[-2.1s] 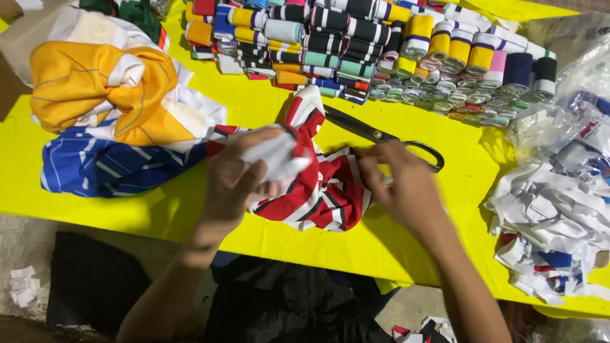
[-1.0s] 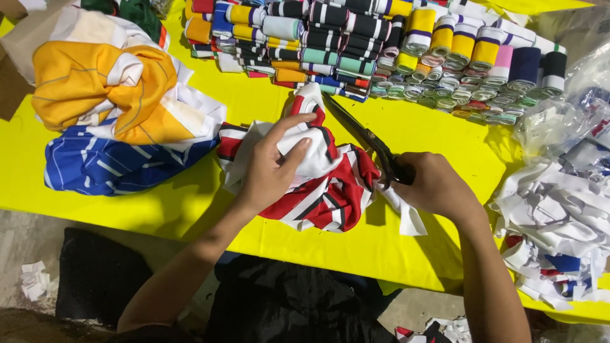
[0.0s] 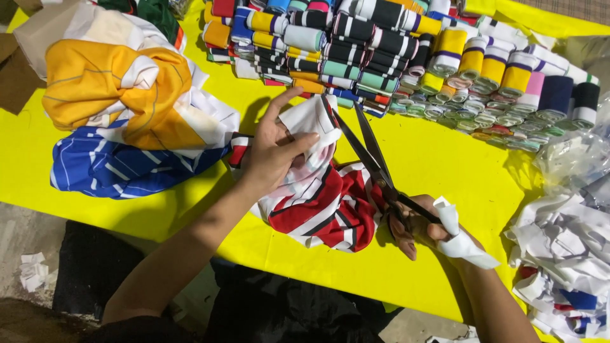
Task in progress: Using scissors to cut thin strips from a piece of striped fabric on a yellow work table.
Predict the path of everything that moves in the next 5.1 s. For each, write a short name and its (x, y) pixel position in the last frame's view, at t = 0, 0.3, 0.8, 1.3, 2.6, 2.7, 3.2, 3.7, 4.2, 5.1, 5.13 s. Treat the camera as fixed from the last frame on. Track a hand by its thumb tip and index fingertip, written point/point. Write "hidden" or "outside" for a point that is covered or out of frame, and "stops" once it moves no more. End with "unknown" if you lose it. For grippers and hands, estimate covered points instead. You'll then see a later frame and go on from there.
large black scissors: (381, 177) (371, 182) (364, 182) (363, 163) (365, 167) (366, 167) (365, 167) (366, 168) (366, 167) (367, 173) (367, 173)
left hand: (318, 143)/(299, 92) (312, 130)/(284, 83) (326, 144)/(287, 85) (337, 126)/(294, 66) (344, 138)/(324, 76) (345, 139)/(325, 76) (348, 142)/(329, 79) (344, 141)/(323, 78) (347, 139)/(326, 76) (347, 145)/(326, 79) (347, 145)/(326, 78)
right hand: (441, 229)/(402, 236) (430, 237)/(399, 241) (405, 240)/(385, 242) (385, 217)/(380, 220) (409, 232)/(384, 228) (407, 231)/(382, 227) (392, 231)/(380, 230) (383, 225)/(381, 231) (377, 223)/(382, 227) (401, 240)/(382, 233) (400, 240)/(382, 233)

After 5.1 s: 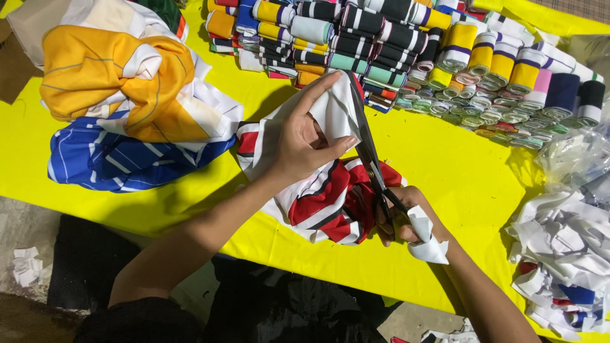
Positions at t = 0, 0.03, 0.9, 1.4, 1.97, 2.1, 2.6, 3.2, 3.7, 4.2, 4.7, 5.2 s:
left hand: (354, 141)/(335, 72) (354, 140)/(335, 72) (356, 144)/(334, 71) (360, 147)/(336, 75) (360, 150)/(336, 75) (361, 150)/(336, 74) (360, 151)/(338, 74) (362, 154)/(338, 76) (365, 160)/(340, 78) stops
right hand: (406, 237)/(386, 229) (406, 236)/(386, 229) (394, 232)/(385, 230) (384, 227)/(383, 229) (396, 240)/(383, 229) (397, 240)/(383, 229) (393, 240)/(384, 230) (389, 233)/(384, 232) (400, 243)/(384, 231) (384, 235)/(382, 230) (393, 240)/(385, 231) (384, 230)/(385, 230)

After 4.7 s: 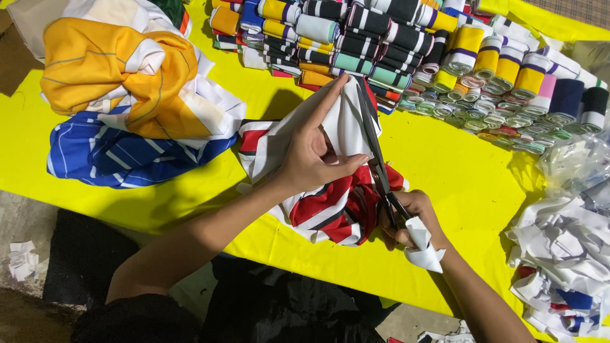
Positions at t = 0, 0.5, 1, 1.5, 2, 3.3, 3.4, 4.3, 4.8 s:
large black scissors: (379, 171) (378, 170) (376, 171) (363, 167) (371, 167) (375, 172) stops
left hand: (369, 161)/(345, 77) (370, 164)/(345, 77) (333, 120)/(336, 80) (344, 120)/(339, 81) (350, 133)/(339, 79) (356, 148)/(341, 78) (357, 151)/(341, 78) (361, 153)/(340, 79) (359, 156)/(340, 78)
right hand: (395, 241)/(386, 232) (386, 231)/(386, 231) (386, 232)/(386, 233) (360, 222)/(370, 236) (392, 221)/(383, 231) (382, 228)/(381, 235) (379, 226)/(381, 232) (376, 225)/(379, 231) (371, 223)/(372, 230)

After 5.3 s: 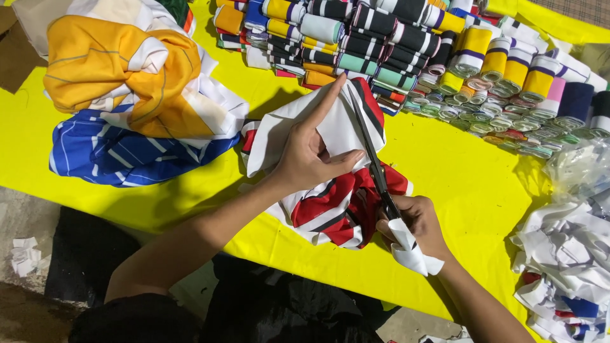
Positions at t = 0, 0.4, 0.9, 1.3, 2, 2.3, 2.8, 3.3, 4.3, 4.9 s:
left hand: (363, 161)/(344, 79) (354, 148)/(337, 79) (343, 130)/(334, 76) (341, 121)/(326, 69) (353, 139)/(340, 80) (353, 142)/(340, 81) (355, 142)/(340, 80) (340, 115)/(309, 65) (355, 139)/(342, 80) (356, 145)/(337, 76)
right hand: (374, 220)/(377, 226) (375, 221)/(377, 226) (379, 222)/(380, 232) (381, 230)/(383, 240) (392, 239)/(382, 240) (385, 233)/(384, 240) (375, 231)/(378, 237) (378, 217)/(383, 234) (388, 237)/(382, 240) (386, 241)/(380, 240)

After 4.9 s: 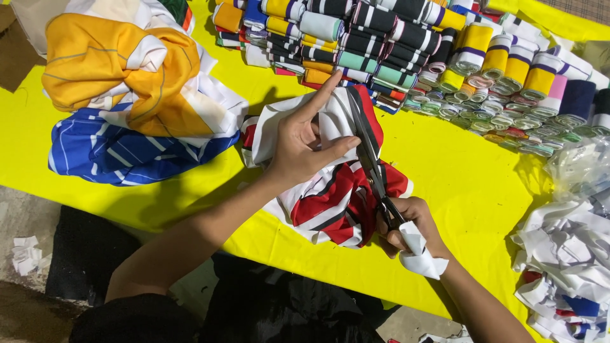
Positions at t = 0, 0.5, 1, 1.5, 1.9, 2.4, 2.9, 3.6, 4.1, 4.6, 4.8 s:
large black scissors: (376, 177) (375, 176) (375, 176) (377, 175) (375, 178) (374, 178) (373, 177) (373, 176) (373, 176) (375, 169) (375, 159)
left hand: (357, 144)/(338, 75) (358, 147)/(338, 75) (358, 147)/(337, 75) (330, 105)/(311, 63) (344, 124)/(328, 69) (352, 137)/(339, 77) (351, 136)/(335, 73) (353, 139)/(335, 75) (353, 141)/(335, 77) (356, 143)/(338, 73) (357, 126)/(337, 59)
right hand: (387, 240)/(380, 239) (375, 233)/(377, 236) (376, 228)/(376, 233) (382, 222)/(382, 236) (384, 233)/(384, 241) (382, 235)/(384, 241) (379, 237)/(377, 239) (371, 230)/(374, 237) (374, 226)/(375, 234) (376, 219)/(382, 227) (378, 207)/(397, 223)

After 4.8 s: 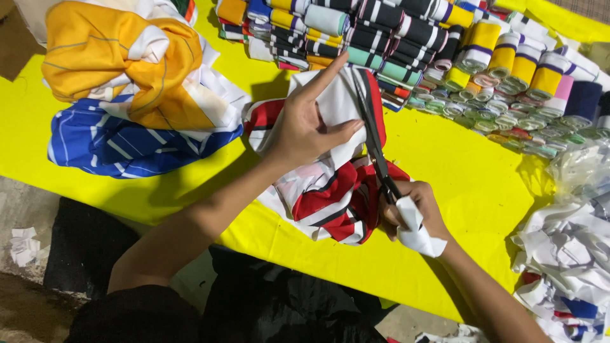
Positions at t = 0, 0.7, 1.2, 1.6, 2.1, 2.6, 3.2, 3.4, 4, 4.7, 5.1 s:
large black scissors: (377, 157) (378, 138) (378, 139) (379, 143) (378, 152) (378, 153) (377, 152) (377, 152) (375, 149) (380, 148) (380, 152)
left hand: (360, 123)/(342, 55) (359, 107)/(344, 36) (358, 108)/(342, 37) (342, 84)/(336, 40) (343, 91)/(334, 43) (354, 111)/(345, 53) (353, 113)/(345, 53) (353, 114)/(345, 54) (355, 115)/(344, 50) (334, 85)/(324, 41) (343, 95)/(330, 42)
right hand: (379, 206)/(398, 223) (385, 181)/(386, 200) (379, 179)/(388, 200) (382, 185)/(385, 205) (384, 200)/(403, 217) (395, 207)/(395, 216) (386, 199)/(392, 213) (389, 202)/(391, 213) (379, 197)/(385, 209) (385, 192)/(384, 209) (384, 201)/(406, 217)

